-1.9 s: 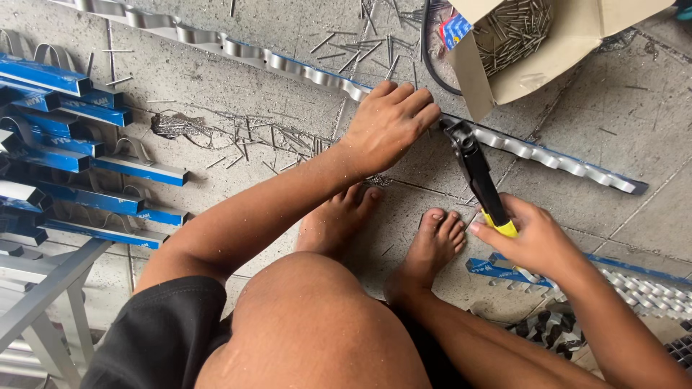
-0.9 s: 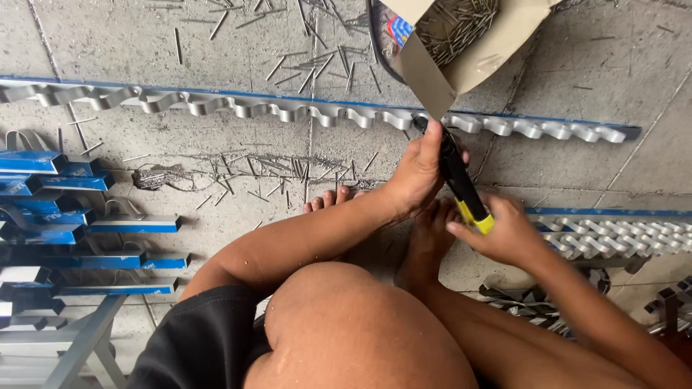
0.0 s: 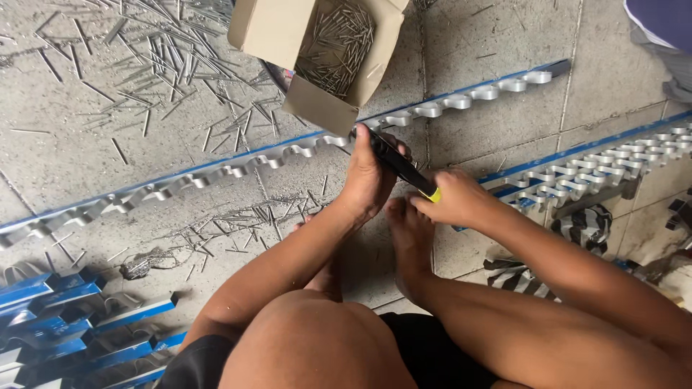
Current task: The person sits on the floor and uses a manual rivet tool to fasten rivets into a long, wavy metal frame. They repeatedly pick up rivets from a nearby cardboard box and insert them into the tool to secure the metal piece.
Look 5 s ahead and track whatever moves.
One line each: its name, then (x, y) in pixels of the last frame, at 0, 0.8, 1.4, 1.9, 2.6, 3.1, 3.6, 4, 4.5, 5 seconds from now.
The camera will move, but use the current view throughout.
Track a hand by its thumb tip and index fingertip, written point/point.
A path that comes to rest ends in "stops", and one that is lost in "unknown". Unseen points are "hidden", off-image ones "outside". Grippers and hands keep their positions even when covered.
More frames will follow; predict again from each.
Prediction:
black hand riveter with yellow grips: (398, 165) (409, 149) (373, 193) (337, 233) (376, 218) (388, 214) (380, 165) (396, 171) (400, 171) (404, 155)
small silver rivet: hidden hidden hidden hidden (360, 158) (361, 201) (303, 145) hidden hidden hidden
left hand: (357, 125)/(396, 143) (393, 145)/(390, 144) (385, 210)/(352, 184) (351, 257)/(333, 226) (367, 233)/(355, 212) (376, 221)/(369, 204) (406, 181)/(381, 178) (398, 185)/(386, 173) (386, 190)/(381, 180) (379, 131)/(411, 145)
right hand: (412, 202)/(428, 194) (421, 173)/(436, 180) (441, 242)/(486, 232) unknown

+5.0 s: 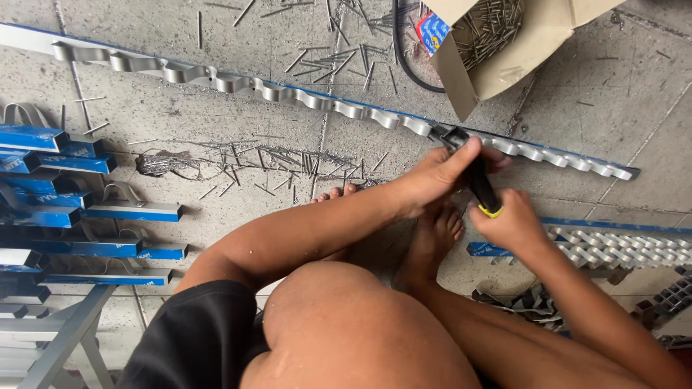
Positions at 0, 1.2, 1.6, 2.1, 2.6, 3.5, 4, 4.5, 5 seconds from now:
black hand riveter with yellow grips: (476, 173) (464, 184) (490, 193) (479, 191) (520, 218) (434, 223) (446, 225) (456, 220) (502, 165)
long wavy silver and blue metal frame: (324, 102) (324, 102) (324, 102) (324, 102) (324, 102) (324, 102) (324, 102) (324, 102) (394, 132)
small silver rivet: hidden hidden hidden hidden hidden hidden (492, 190) (466, 173) (433, 108)
left hand: (486, 142)/(494, 167) (456, 138)/(477, 173) (476, 135)/(491, 173) (507, 143)/(501, 179) (529, 252)/(528, 228) (434, 264)/(423, 221) (422, 244)/(427, 210) (452, 251)/(453, 209) (443, 184)/(424, 154)
right hand: (471, 205)/(487, 214) (453, 216)/(465, 216) (486, 262)/(488, 232) (453, 216)/(470, 230) (528, 303)/(539, 307) (490, 55)/(489, 45) (479, 178)/(485, 168) (483, 191)/(465, 158) (488, 219)/(497, 215)

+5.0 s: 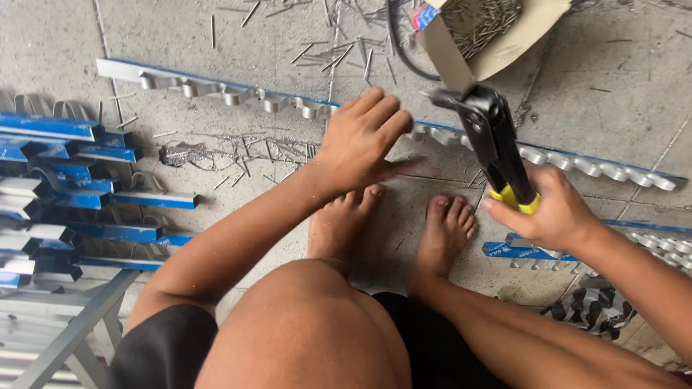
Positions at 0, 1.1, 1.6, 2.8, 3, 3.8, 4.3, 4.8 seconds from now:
black hand riveter with yellow grips: (497, 146) (488, 160) (482, 183) (476, 191) (473, 185) (490, 192) (416, 188) (442, 212)
long wavy silver and blue metal frame: (389, 121) (370, 107) (401, 115) stops
left hand: (428, 160)/(406, 129) (422, 146)/(422, 125) (471, 131)/(493, 162) (447, 132)/(477, 166) (441, 129)/(476, 163) (499, 226)/(502, 203) (423, 230)/(407, 192) (415, 232)/(421, 194)
right hand: (486, 202)/(496, 198) (493, 196)/(507, 188) (494, 231)/(506, 210) (487, 253)/(490, 240) (478, 238)/(490, 223) (514, 295)/(538, 288) (511, 13)/(498, 14) (466, 139)/(471, 129)

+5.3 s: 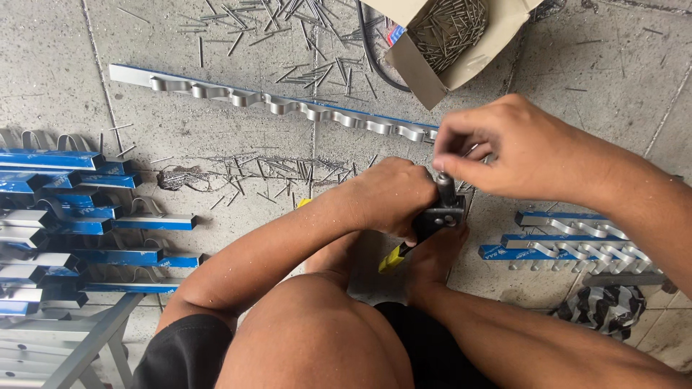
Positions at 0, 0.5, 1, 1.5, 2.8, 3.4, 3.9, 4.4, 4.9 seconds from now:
black hand riveter with yellow grips: (435, 220) (453, 154) (456, 169) (456, 169) (440, 177) (443, 175) (448, 181) (453, 176) (409, 162)
long wavy silver and blue metal frame: (395, 126) (395, 126) (365, 119) (360, 120) (398, 130) stops
small silver rivet: (441, 171) (383, 118) (400, 129) hidden hidden hidden hidden hidden hidden
left hand: (411, 240)/(412, 204) (456, 195)/(433, 166) (385, 180)/(382, 131) (379, 179)/(383, 132) (406, 132)/(447, 158) (400, 129)/(440, 154) (405, 137)/(444, 159) (466, 176)/(468, 151) (419, 199)/(417, 151)
right hand: (439, 170)/(441, 165) (446, 217)/(462, 217) (463, 214)/(474, 220) (475, 190)/(492, 177) (451, 212)/(459, 203) (453, 209)/(468, 207) (452, 224)/(470, 200) (460, 225)/(471, 229) (469, 65)/(471, 55)

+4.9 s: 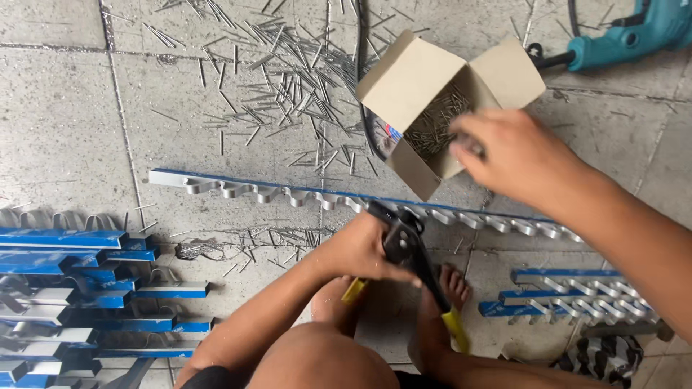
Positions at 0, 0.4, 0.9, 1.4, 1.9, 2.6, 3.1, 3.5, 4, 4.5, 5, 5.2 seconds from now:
black hand riveter with yellow grips: (409, 251) (404, 244) (431, 282) (442, 298) (437, 301) (427, 249) (457, 238) (458, 249) (459, 254) (452, 238) (464, 248) (468, 241)
small silver rivet: hidden hidden (421, 236) (440, 271) (435, 251) hidden hidden hidden hidden hidden hidden hidden
left hand: (418, 285)/(416, 241) (414, 279)/(411, 236) (420, 300)/(408, 275) (428, 321)/(418, 289) (438, 336)/(432, 286) (429, 236)/(427, 230) (449, 204)/(474, 223) (430, 218)/(460, 236) (424, 202)/(467, 229) (422, 198)/(465, 228) (431, 203)/(468, 229) (445, 206)/(477, 231)
right hand: (458, 162)/(459, 151) (456, 120)/(459, 126) (433, 241)/(421, 216) (443, 272)/(422, 249) (451, 296)/(426, 250) (435, 287)/(448, 268) (460, 273)/(480, 276) (486, 314)/(486, 293) (483, 314)/(489, 265) (460, 269)/(474, 271) (469, 297)/(480, 278) (473, 270)/(485, 274)

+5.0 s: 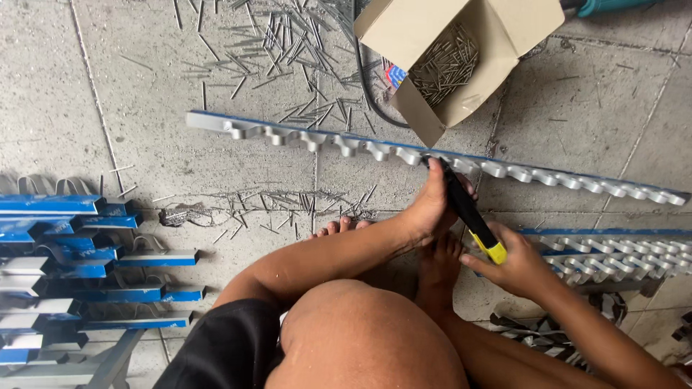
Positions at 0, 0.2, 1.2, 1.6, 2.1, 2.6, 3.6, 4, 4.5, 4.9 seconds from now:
black hand riveter with yellow grips: (463, 205) (466, 200) (428, 223) (422, 206) (426, 221) (433, 237) (443, 186) (452, 204) (453, 203) (459, 199)
small silver rivet: hidden hidden hidden hidden hidden (434, 196) (380, 143) (403, 157) hidden hidden
left hand: (430, 159)/(467, 186) (445, 161)/(477, 188) (438, 262)/(421, 233) (436, 244)/(413, 219) (435, 261)/(412, 233) (419, 258)/(420, 225) (469, 224)/(445, 201) (382, 217)/(383, 174) (374, 196)/(384, 166) (389, 211)/(385, 166)
right hand: (468, 255)/(477, 237) (470, 229)/(483, 233) (436, 74)/(438, 56) (437, 75)/(436, 71) (425, 82)/(438, 76) (433, 194)/(422, 174) (435, 267)/(436, 241) (453, 255)/(470, 253) (473, 236)/(471, 245) (486, 227)/(493, 227)

